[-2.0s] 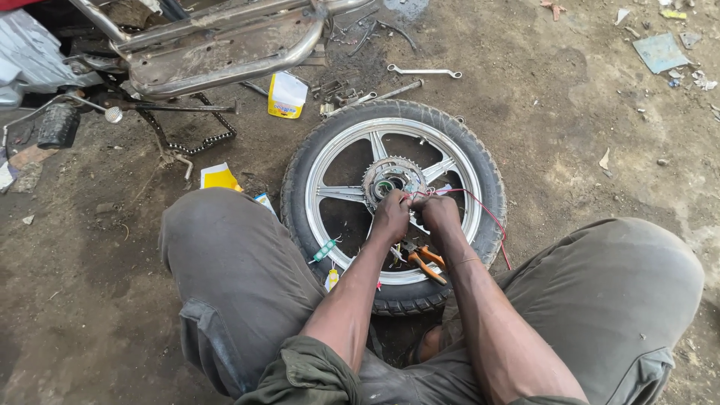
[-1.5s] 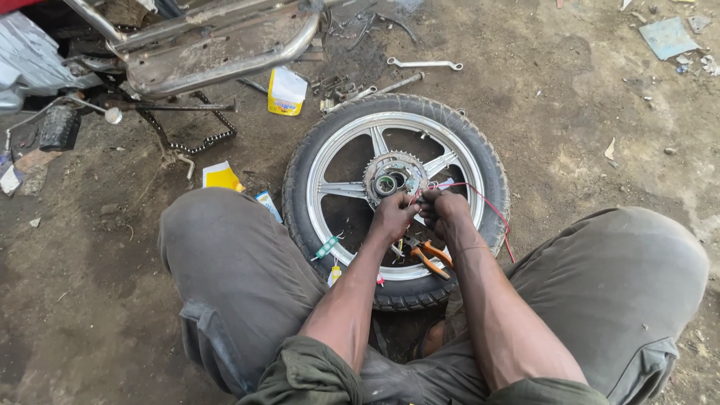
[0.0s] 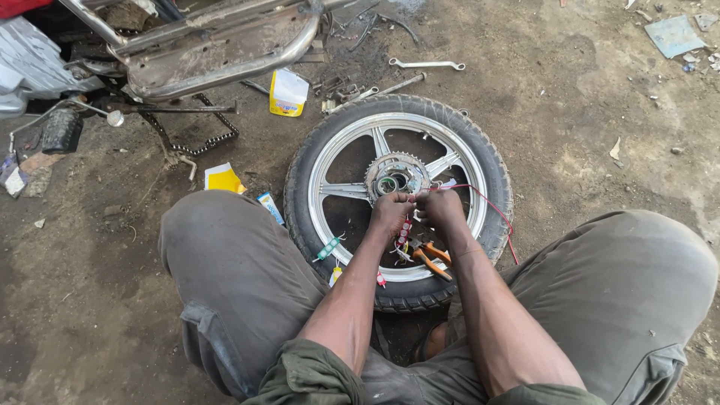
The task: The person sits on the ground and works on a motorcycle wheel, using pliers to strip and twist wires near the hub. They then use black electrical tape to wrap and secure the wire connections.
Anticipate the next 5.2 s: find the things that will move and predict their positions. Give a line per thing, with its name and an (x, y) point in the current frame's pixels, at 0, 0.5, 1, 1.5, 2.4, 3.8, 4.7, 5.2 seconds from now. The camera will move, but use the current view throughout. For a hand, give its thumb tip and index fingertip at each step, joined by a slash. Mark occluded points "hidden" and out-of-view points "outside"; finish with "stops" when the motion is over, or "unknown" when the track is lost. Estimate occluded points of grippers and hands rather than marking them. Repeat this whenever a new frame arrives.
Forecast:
left hand: (415, 209)/(415, 202) (415, 199)/(416, 198) (410, 196)/(413, 199) (403, 195)/(411, 202) (417, 195)/(419, 187) (421, 193)/(419, 196) (422, 201)/(421, 199) (411, 194)/(411, 197)
right hand: (416, 206)/(410, 209) (415, 198)/(418, 192) (418, 205)/(416, 203) (412, 205)/(410, 205) (422, 194)/(424, 194) (422, 193)/(422, 197) (425, 193)/(425, 194) (417, 195)/(417, 196)

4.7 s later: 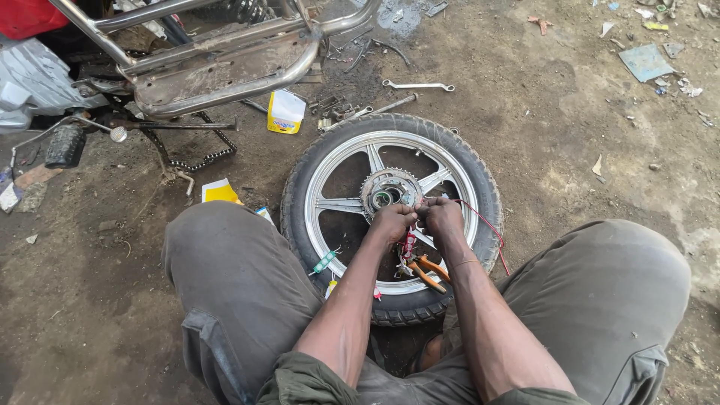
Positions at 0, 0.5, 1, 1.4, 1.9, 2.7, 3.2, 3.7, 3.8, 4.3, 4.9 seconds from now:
red wire with LED modules: (411, 236) (403, 234) (397, 240) (398, 244) (398, 240) (397, 236) (395, 234) (406, 235) (410, 236) (406, 234) (417, 232)
left hand: (416, 215)/(415, 214) (406, 208)/(406, 211) (411, 211)/(412, 213) (402, 217)/(405, 228) (399, 205)/(402, 210) (407, 205)/(408, 203) (408, 209)/(410, 201) (416, 214)/(413, 204) (410, 210)/(412, 201) (410, 207)/(403, 201) (417, 215)/(408, 204)
right hand: (419, 207)/(419, 208) (411, 209)/(411, 210) (402, 216)/(400, 221) (397, 216)/(400, 223) (403, 212)/(405, 214) (406, 207)/(407, 212) (411, 206)/(411, 211) (415, 200)/(413, 209) (420, 198)/(414, 206) (414, 204)/(416, 207) (416, 198)/(416, 207)

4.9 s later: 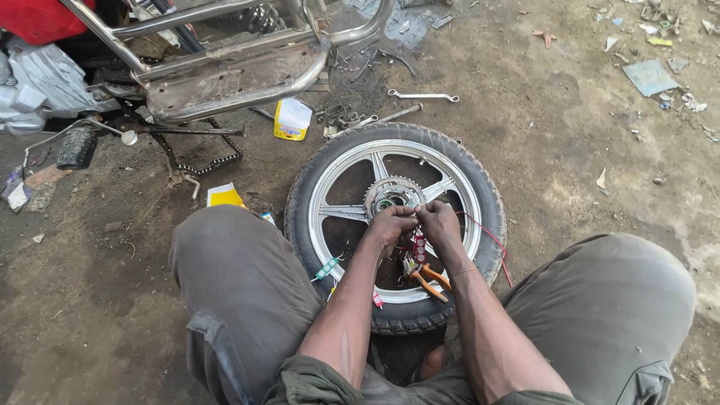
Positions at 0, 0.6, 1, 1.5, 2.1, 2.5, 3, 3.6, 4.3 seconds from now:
red wire with LED modules: (420, 241) (416, 228) (414, 232) (414, 229) (420, 224) (418, 241) (429, 266) (413, 263) (399, 229)
black electrical tape roll: (385, 206) (385, 206) (385, 206) (385, 206) (385, 206) (385, 206) (385, 206) (388, 211) (435, 157)
left hand: (420, 223)/(412, 212) (418, 208)/(416, 202) (419, 208)/(418, 206) (422, 211)/(417, 213) (420, 209)/(418, 216) (414, 224)/(413, 232) (425, 262)/(425, 263) (400, 257)/(399, 262) (391, 207)/(377, 203)
right hand: (419, 206)/(419, 215) (423, 218)/(419, 219) (432, 213)/(428, 214) (432, 215)/(428, 216) (429, 222)/(427, 218) (441, 212)/(442, 214) (448, 214)/(445, 214) (404, 221)/(394, 210) (432, 168)/(436, 168)

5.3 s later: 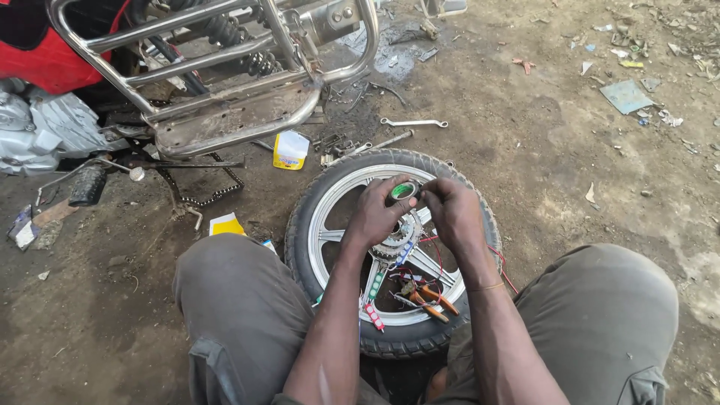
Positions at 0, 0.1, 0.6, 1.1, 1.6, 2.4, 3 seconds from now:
black electrical tape roll: (403, 191) (402, 192) (406, 198) (401, 197) (375, 184) (382, 190) (382, 188)
left hand: (418, 198)/(409, 175) (415, 197)/(408, 178) (409, 191)/(410, 185) (413, 214)/(406, 176) (372, 188)/(380, 175) (377, 191)/(382, 199) (384, 194)/(390, 202)
right hand: (425, 195)/(421, 190) (423, 197)/(421, 194) (419, 200)/(418, 199) (418, 197)/(418, 202) (409, 198)/(409, 198) (392, 203)/(396, 197) (388, 211)/(386, 206)

